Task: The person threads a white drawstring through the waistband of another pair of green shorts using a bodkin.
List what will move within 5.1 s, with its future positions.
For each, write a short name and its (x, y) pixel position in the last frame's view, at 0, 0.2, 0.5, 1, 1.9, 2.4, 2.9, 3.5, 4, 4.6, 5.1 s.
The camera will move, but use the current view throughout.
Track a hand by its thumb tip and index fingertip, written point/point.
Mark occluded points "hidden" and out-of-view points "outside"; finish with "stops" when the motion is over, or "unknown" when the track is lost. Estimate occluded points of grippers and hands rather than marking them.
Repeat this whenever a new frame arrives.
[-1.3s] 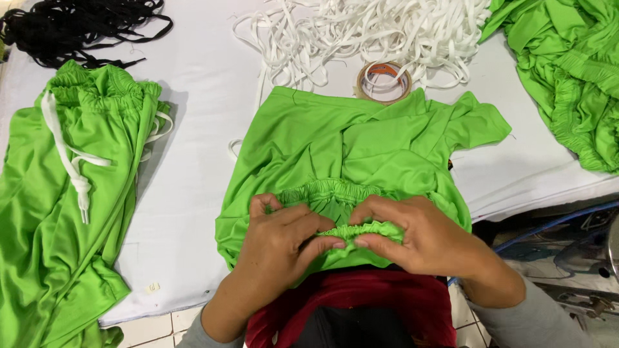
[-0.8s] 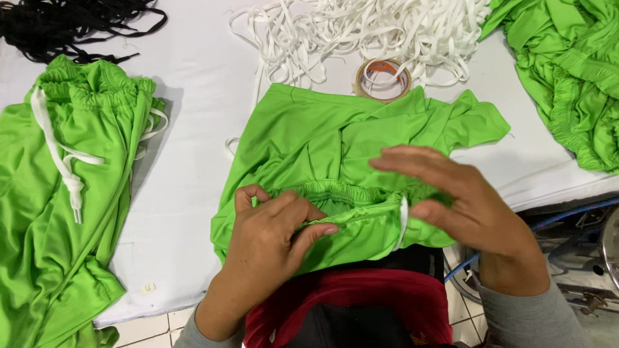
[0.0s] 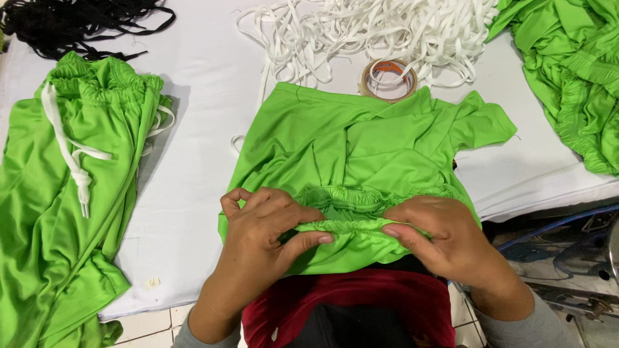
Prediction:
green shorts with elastic waistband: (350, 176) (349, 176) (352, 176) (347, 175) (352, 177) (352, 171) (346, 179) (350, 179) (344, 171) (307, 131) (296, 172)
white drawstring: (235, 143) (235, 143) (235, 143) (235, 143) (235, 143) (235, 143) (235, 143) (235, 143) (375, 268) (408, 239) (403, 248)
left hand: (330, 245)/(323, 225) (317, 243)/(308, 228) (316, 241)/(310, 227) (315, 244)/(313, 234) (306, 232)/(306, 227) (310, 222)/(306, 224) (312, 254)/(310, 242) (317, 264)/(309, 251) (318, 232)/(307, 227) (119, 240)/(74, 240) (320, 249)/(304, 223)
right hand: (392, 234)/(388, 225) (417, 229)/(412, 227) (396, 231)/(394, 229) (413, 228)/(413, 231) (402, 239)/(402, 214) (371, 230)/(356, 202) (374, 240)/(375, 235) (374, 250)/(366, 209) (369, 237)/(355, 190) (427, 80)/(432, 61) (371, 202)/(379, 193)

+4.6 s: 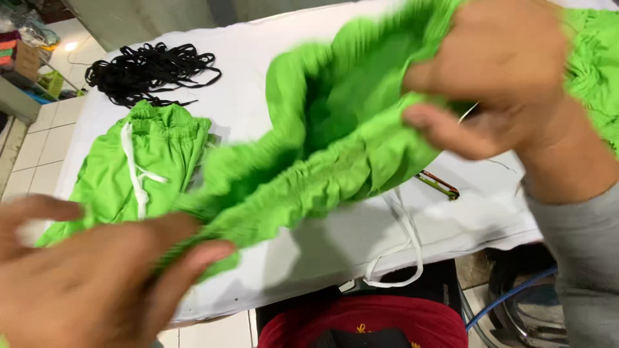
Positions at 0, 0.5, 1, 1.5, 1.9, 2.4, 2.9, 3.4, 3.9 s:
green shorts with elastic waistband: (334, 145) (321, 183) (320, 186) (323, 187) (337, 177) (343, 187) (340, 188) (342, 180) (349, 187)
white drawstring: (414, 246) (410, 255) (408, 260) (410, 260) (409, 255) (399, 260) (400, 205) (400, 157) (409, 157)
left hand: (189, 226)/(158, 224) (339, 245)/(326, 226) (318, 241)/(313, 230) (318, 242)/(305, 242) (340, 232)/(326, 232) (344, 253)/(329, 233) (347, 249)/(334, 246) (361, 238)/(344, 234) (340, 238)/(337, 237)
right hand: (411, 109)/(415, 99) (381, 206)/(386, 199) (383, 216)/(387, 209) (404, 209)/(397, 190) (414, 195)/(384, 181) (408, 227)/(398, 220) (392, 245)/(384, 212) (386, 243)/(380, 213) (424, 234)/(420, 231)

